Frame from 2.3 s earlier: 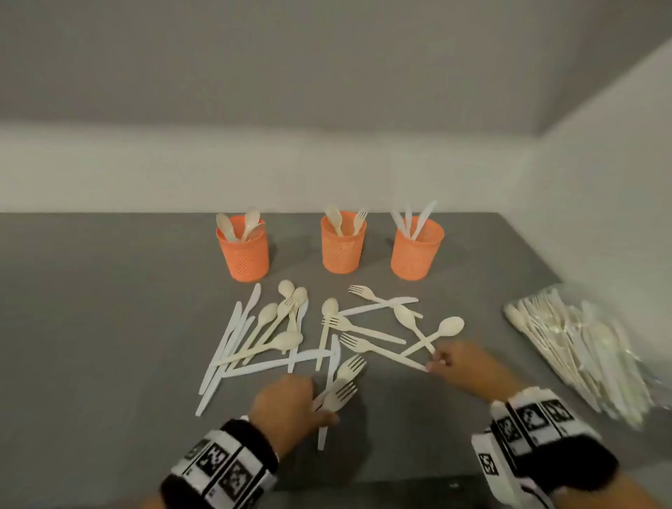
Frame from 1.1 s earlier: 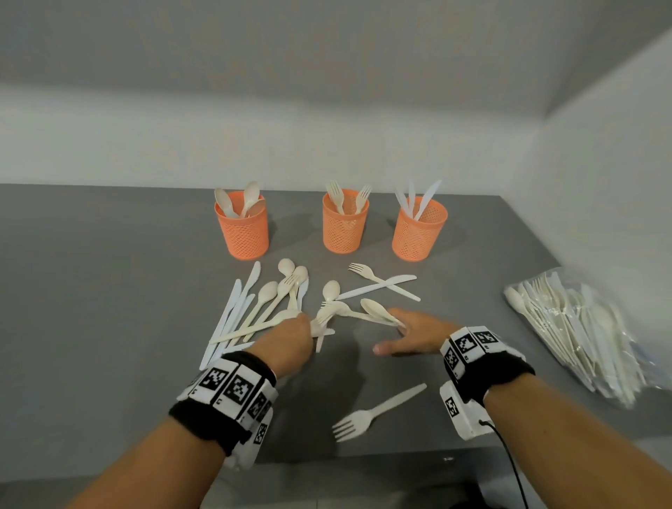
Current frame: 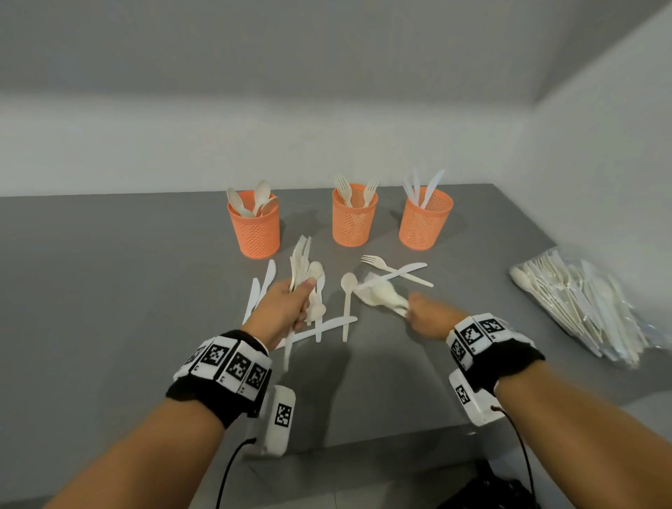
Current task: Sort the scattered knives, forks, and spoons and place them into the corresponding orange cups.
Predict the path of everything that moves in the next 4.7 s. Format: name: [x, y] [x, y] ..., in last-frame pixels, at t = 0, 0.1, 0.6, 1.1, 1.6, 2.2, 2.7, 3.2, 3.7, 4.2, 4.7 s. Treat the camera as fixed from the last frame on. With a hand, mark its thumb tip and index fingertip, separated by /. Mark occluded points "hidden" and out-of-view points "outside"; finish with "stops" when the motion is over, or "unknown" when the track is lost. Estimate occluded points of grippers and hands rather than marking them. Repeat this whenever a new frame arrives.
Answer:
bunch of plastic forks and spoons: [297, 278] [301, 280] [269, 273] [254, 281] [263, 286] [293, 278] [329, 268] [349, 248] [352, 238] [341, 238] [333, 234]
small bunch of plastic forks and spoons: [383, 295] [383, 269] hidden hidden hidden hidden hidden hidden hidden hidden hidden
bunch of white plastic knives: hidden hidden hidden hidden [338, 291] [379, 266] [425, 283] [459, 131] [426, 185] [426, 185] hidden
white plastic knife: hidden hidden hidden hidden hidden hidden hidden hidden [363, 245] [357, 250] [392, 183]
left hand: [314, 276]/[310, 293] [325, 267]/[317, 284] [285, 270]/[285, 274] [271, 269]/[266, 278] [281, 275]/[276, 283] [308, 266]/[304, 277] [347, 253]/[346, 264] [369, 241]/[367, 241] [373, 227]/[375, 232] [350, 233]/[373, 230] [351, 224]/[359, 225]
right hand: [407, 314]/[409, 313] [394, 293]/[395, 294] [308, 283]/[298, 289] [334, 326]/[341, 308] [353, 310]/[353, 321] [381, 277]/[385, 281] [427, 290]/[411, 273] [448, 160]/[439, 151] [421, 169]/[418, 149] [348, 224]/[342, 219] [392, 172]/[385, 166]

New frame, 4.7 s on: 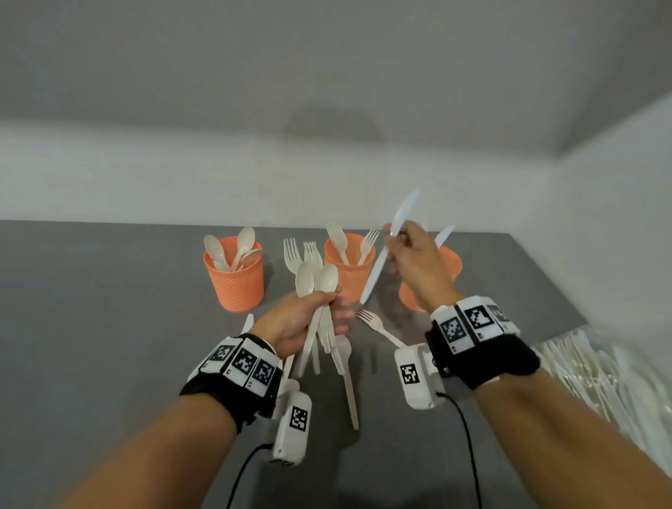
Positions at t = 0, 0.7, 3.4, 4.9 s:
left hand: [338, 293]/[347, 294] [337, 310]/[345, 298] [229, 405]/[214, 386] [225, 373]/[226, 381]
right hand: [390, 235]/[382, 227] [329, 263]/[326, 281] [398, 412]/[410, 421] [285, 348]/[300, 336]

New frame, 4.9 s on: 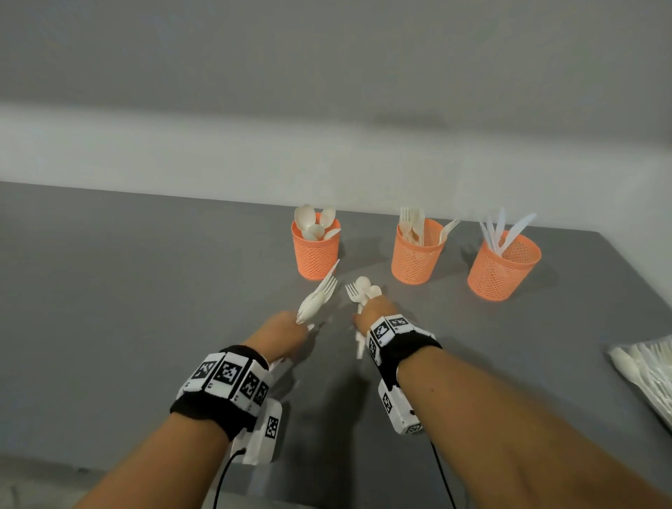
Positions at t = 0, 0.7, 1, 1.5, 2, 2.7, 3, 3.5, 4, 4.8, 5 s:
bunch of mixed plastic cutlery: [313, 304] [353, 292] [371, 281] [367, 251] [388, 237] [412, 244] [387, 233] [426, 254] [434, 274] [428, 272] [422, 266]
small bunch of plastic spoons and forks: [362, 299] [398, 274] [389, 264] hidden hidden hidden hidden hidden hidden hidden hidden
few white plastic knives: hidden hidden hidden hidden hidden [461, 307] [473, 299] [503, 236] [507, 185] [514, 232] hidden
left hand: [307, 324]/[306, 332] [370, 271]/[382, 283] [379, 252]/[402, 264] [391, 237]/[391, 231] [405, 227]/[413, 231] [422, 231]/[427, 229] [399, 220]/[407, 223] [455, 260]/[451, 249] [462, 290]/[475, 279] [459, 271]/[448, 280] [447, 262]/[445, 264]
right hand: [356, 313]/[368, 306] [390, 280]/[382, 285] [384, 272]/[372, 263] [386, 265]/[395, 261] [412, 281]/[405, 268] [437, 291]/[433, 280] [480, 312]/[477, 316] [482, 223]/[473, 242] [482, 188]/[473, 197] [510, 201]/[534, 182] [459, 211]/[463, 215]

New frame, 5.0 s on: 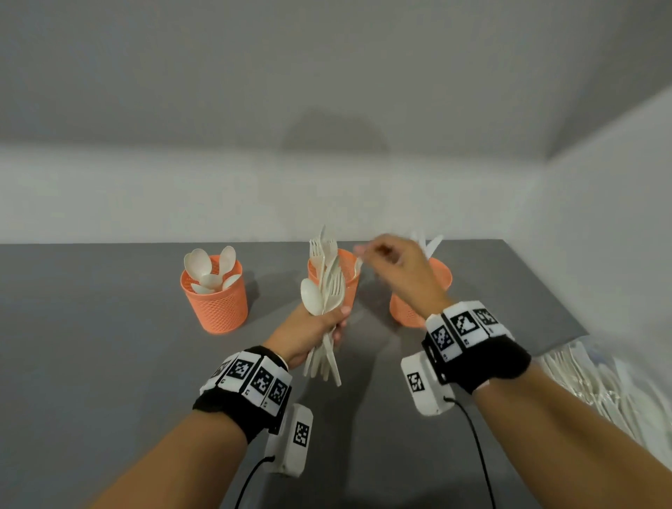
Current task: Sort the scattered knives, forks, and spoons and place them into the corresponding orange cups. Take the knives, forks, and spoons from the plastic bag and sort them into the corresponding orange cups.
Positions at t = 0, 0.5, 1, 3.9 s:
left hand: [350, 307]/[348, 310] [336, 287]/[346, 295] [339, 307]/[344, 325] unknown
right hand: [355, 254]/[360, 255] [377, 234]/[368, 246] [318, 258]/[313, 260] unknown

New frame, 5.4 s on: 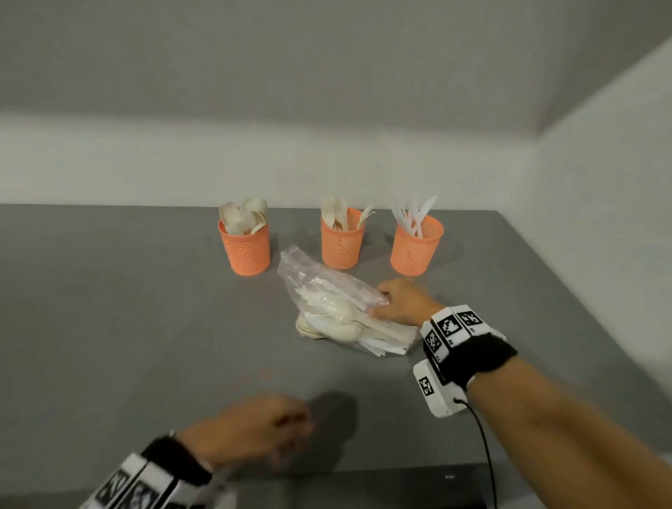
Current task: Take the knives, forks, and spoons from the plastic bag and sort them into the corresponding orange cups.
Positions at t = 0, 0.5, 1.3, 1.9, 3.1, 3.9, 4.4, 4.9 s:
clear zip bag of cutlery: hidden [354, 313] [354, 319] [356, 317] [353, 309] [342, 313] [338, 313] [335, 320]

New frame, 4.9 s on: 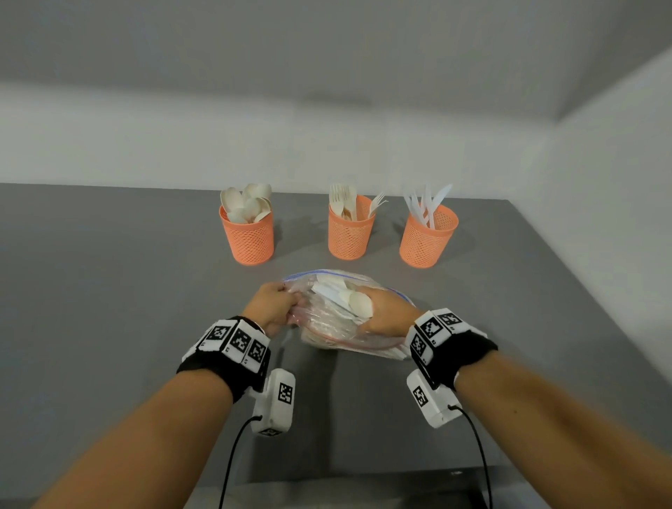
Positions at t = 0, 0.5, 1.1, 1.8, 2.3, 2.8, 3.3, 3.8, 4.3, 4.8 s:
clear zip bag of cutlery: [341, 314] [347, 314] [347, 320] [356, 325] stops
large handful of plastic cutlery: [344, 300] [347, 297] [399, 255] [348, 235] [332, 249] [350, 231] [360, 238] [359, 234] [356, 232] [354, 231]
white plastic knife: hidden hidden hidden hidden hidden hidden [374, 207] [401, 207] [382, 210] [372, 210]
left hand: [297, 301]/[305, 298] [317, 272]/[322, 276] [305, 279]/[305, 293] [369, 261]/[376, 248] [355, 246]/[363, 247] [359, 214]/[386, 229] [373, 222]/[390, 228] [383, 229]/[385, 220] [378, 209]/[394, 216] [371, 218]/[395, 224]
right hand: [355, 325]/[349, 290] [359, 328]/[348, 303] [375, 265]/[377, 247] [325, 229]/[323, 225] [363, 226]/[372, 216] [345, 248]/[354, 234] [376, 236]/[378, 232] [391, 216]/[380, 223] [374, 233]/[365, 227] [367, 226]/[356, 229]

